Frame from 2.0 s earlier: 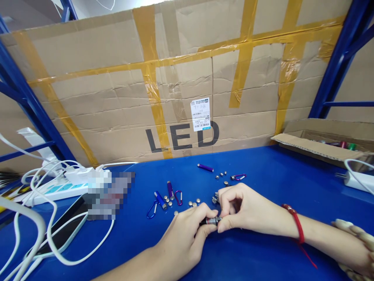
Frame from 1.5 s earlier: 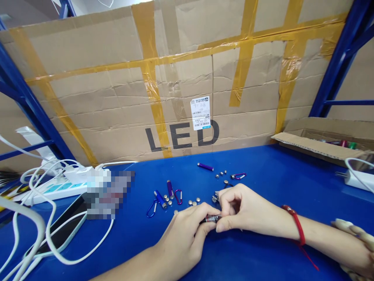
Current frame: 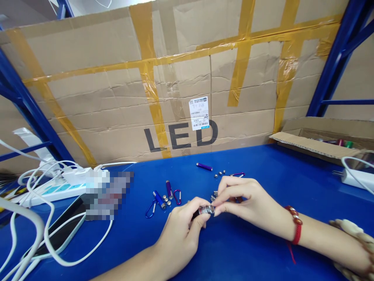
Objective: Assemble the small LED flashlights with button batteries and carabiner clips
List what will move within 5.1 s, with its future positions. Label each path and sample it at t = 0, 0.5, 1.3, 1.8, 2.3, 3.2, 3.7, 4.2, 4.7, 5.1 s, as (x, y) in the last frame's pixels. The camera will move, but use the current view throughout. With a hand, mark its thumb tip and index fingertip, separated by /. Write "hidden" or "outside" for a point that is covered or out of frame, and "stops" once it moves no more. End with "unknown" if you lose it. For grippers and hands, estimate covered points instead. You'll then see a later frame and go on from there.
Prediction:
black flashlight body with label: (202, 211) (201, 213) (201, 214) (201, 213) (202, 214) (201, 208) (204, 213) (210, 223) (209, 224) (211, 226)
small silver flashlight cap: (211, 210) (211, 211) (211, 212) (211, 211) (212, 213) (208, 206) (210, 211) (217, 224) (218, 223) (219, 226)
left hand: (207, 210)/(213, 220) (207, 212)/(215, 217) (207, 213)/(211, 221) (207, 212)/(211, 219) (209, 216)/(222, 214) (206, 209)/(212, 213) (207, 213)/(214, 225) (212, 224)/(221, 234) (211, 226)/(217, 227) (212, 226)/(214, 234)
right hand: (213, 210)/(214, 210) (208, 214)/(215, 212) (209, 218)/(219, 214) (209, 217)/(220, 213) (210, 217)/(224, 216) (209, 207)/(208, 203) (209, 212)/(214, 212) (216, 233)/(220, 224) (217, 229)/(221, 224) (217, 233)/(221, 232)

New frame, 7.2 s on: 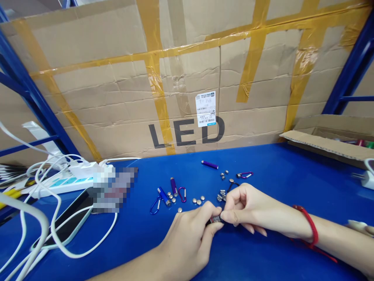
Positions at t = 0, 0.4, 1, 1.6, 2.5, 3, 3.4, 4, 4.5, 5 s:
black flashlight body with label: (214, 220) (214, 220) (215, 221) (215, 213) (218, 221) (215, 212) (209, 207) (207, 207) (214, 215) (212, 214)
small silver flashlight cap: (222, 219) (222, 219) (224, 220) (222, 211) (225, 222) (219, 212) (215, 206) (216, 205) (223, 216) (221, 214)
left hand: (216, 221)/(222, 227) (216, 221)/(222, 225) (218, 223)/(223, 229) (218, 215)/(226, 209) (215, 222)/(223, 233) (214, 214)/(225, 217) (212, 207)/(228, 205) (210, 206)/(221, 212) (214, 216)/(227, 220) (212, 214)/(215, 222)
right hand: (220, 225)/(230, 223) (220, 226)/(229, 223) (221, 226)/(230, 222) (220, 216)/(229, 214) (219, 224)/(227, 233) (214, 209)/(235, 233) (212, 208)/(228, 225) (220, 211)/(218, 204) (218, 220)/(225, 216) (216, 218)/(225, 217)

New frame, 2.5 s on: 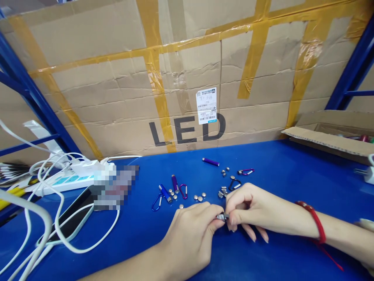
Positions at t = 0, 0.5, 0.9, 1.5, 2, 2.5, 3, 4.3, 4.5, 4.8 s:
black flashlight body with label: (220, 217) (216, 208) (211, 203) (209, 203) (215, 211) (213, 210) (215, 212) (211, 200) (212, 207) (213, 212)
small silver flashlight cap: (226, 218) (221, 208) (216, 202) (218, 201) (224, 212) (222, 210) (222, 212) (218, 201) (221, 208) (222, 212)
left hand: (216, 218)/(225, 229) (215, 210)/(227, 213) (213, 203)/(229, 201) (212, 202)/(222, 208) (215, 212)/(229, 216) (213, 210)/(217, 218) (216, 213)/(218, 221) (211, 201)/(219, 214) (213, 206)/(220, 219) (213, 212)/(214, 220)
right hand: (220, 220)/(228, 228) (216, 205)/(236, 228) (213, 204)/(230, 220) (222, 206)/(219, 200) (219, 216)/(227, 212) (217, 213)/(227, 213) (220, 211)/(225, 222) (224, 200)/(220, 198) (224, 205)/(225, 209) (219, 212)/(225, 214)

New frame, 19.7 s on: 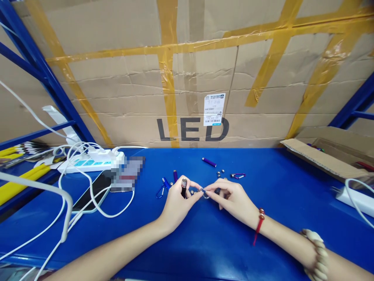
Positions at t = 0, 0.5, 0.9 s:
silver carabiner clip with end cap: (205, 193) (207, 193) (211, 199)
right hand: (205, 191)/(203, 192) (207, 195)/(206, 194) (210, 198)/(207, 197)

